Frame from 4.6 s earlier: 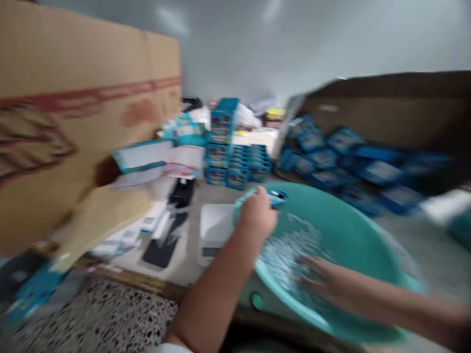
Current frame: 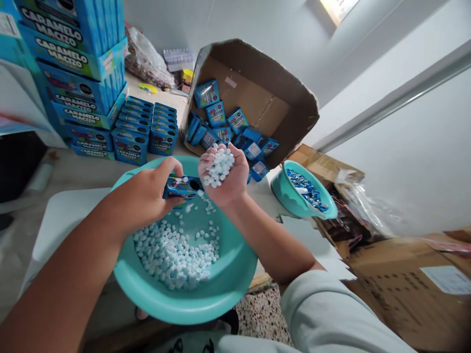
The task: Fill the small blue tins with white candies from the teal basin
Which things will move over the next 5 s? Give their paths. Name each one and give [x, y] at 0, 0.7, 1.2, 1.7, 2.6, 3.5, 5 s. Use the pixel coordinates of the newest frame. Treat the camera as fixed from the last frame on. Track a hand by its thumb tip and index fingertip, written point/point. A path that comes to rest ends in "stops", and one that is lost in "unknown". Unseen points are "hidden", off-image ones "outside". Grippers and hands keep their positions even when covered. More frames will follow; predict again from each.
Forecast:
small blue candy tin: [183, 187] [184, 190] [181, 187] [170, 174] [174, 178] [57, 157] [54, 191]
handful of white candies: [219, 165] [217, 167] [196, 185] hidden hidden hidden hidden
left hand: [181, 196]/[178, 178] [184, 195]/[189, 185] [183, 195]/[173, 176] [174, 183]/[159, 166] [174, 186]/[163, 168] [86, 167]/[53, 126] outside/[1, 135]
right hand: [226, 139]/[223, 151] [221, 144]/[218, 152] [204, 141]/[190, 150] [178, 166]/[175, 171] [184, 169]/[187, 171] [160, 218]/[152, 194] [160, 242]/[139, 207]

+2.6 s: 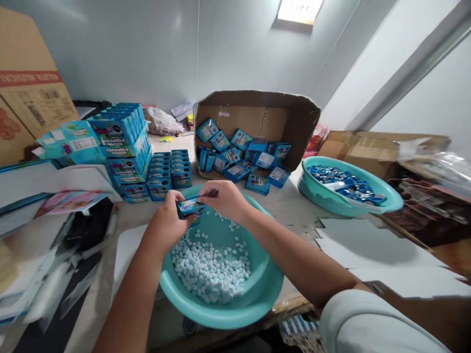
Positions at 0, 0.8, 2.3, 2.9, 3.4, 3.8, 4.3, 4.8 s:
small blue candy tin: [190, 208] [123, 211] [122, 232] [119, 230] [125, 226] [129, 203] [188, 224] [191, 225]
handful of white candies: hidden hidden hidden hidden hidden hidden [224, 234] [201, 206]
left hand: [193, 214]/[182, 201] [136, 213]/[119, 194] [77, 198]/[98, 205] [126, 220]/[122, 206] [127, 237]/[133, 211] [146, 206]/[131, 189] [196, 232]/[189, 217] [198, 235]/[194, 219]
right hand: [197, 198]/[200, 199] [189, 242]/[180, 223] [191, 263]/[172, 235] [228, 275]/[184, 269] unknown

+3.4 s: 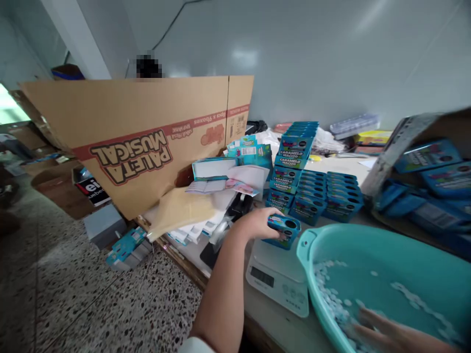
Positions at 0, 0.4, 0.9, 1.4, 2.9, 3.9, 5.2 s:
small blue candy tin: [282, 230] [309, 216] [371, 280] [374, 283] [383, 280] [378, 273] [280, 235]
teal basin of white candies: [394, 299] [394, 299] [394, 299] [394, 299] [394, 299] [394, 299] outside
handful of white candies: hidden hidden outside [420, 275] hidden hidden hidden
left hand: [280, 241]/[287, 221] [325, 227]/[307, 204] [390, 302]/[371, 272] [390, 308]/[378, 280] [420, 301]/[385, 268] [422, 301]/[382, 265] [293, 240]/[280, 208]

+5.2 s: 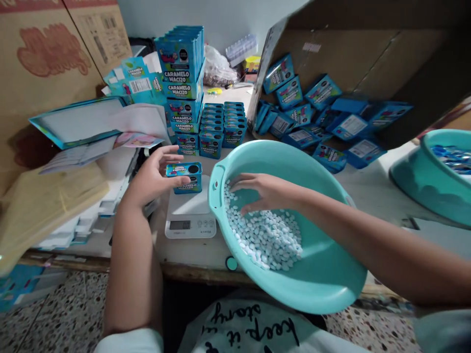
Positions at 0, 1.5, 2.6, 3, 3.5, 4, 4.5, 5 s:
teal basin of white candies: [286, 226] [288, 215] [316, 212] [303, 203] [293, 198] stops
left hand: [192, 179]/[179, 149] [165, 145]/[164, 147] [238, 208]/[219, 177] [235, 208]/[220, 184] [236, 208]/[221, 187] [233, 210]/[218, 191] [233, 212]/[221, 193] [234, 209]/[217, 187]
right hand: [239, 212]/[227, 193] [255, 164]/[253, 165] [246, 229]/[236, 205] [267, 229]/[256, 204] [257, 226]/[247, 212] unknown

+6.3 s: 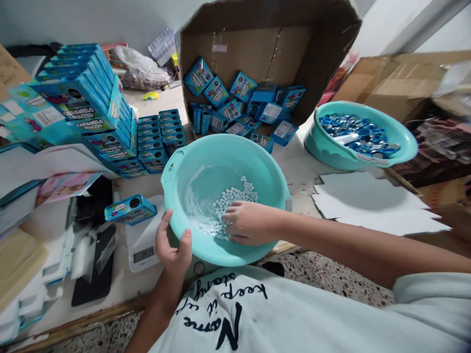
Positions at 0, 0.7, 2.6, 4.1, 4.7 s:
teal basin of white candies: [225, 199] [224, 198] [233, 220] [228, 218] [228, 218]
right hand: [230, 239]/[235, 235] [230, 234]/[232, 236] [316, 224]/[305, 241] [217, 209]/[200, 193] [239, 221]/[210, 196]

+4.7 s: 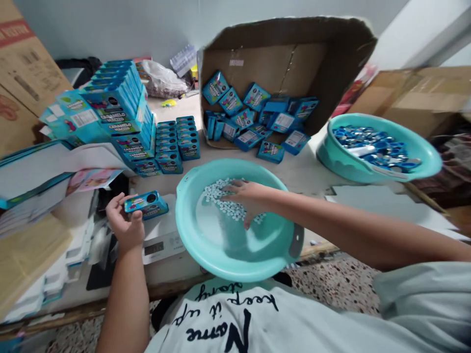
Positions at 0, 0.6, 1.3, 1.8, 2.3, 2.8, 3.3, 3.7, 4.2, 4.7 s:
left hand: [140, 212]/[122, 196] [148, 211]/[125, 196] [157, 207]/[132, 193] stops
right hand: [247, 226]/[219, 199] [239, 222]/[227, 204] [238, 202]/[233, 198] [213, 212]/[204, 194] [238, 204]/[234, 207] [222, 225]/[214, 207] [216, 226]/[213, 219] unknown

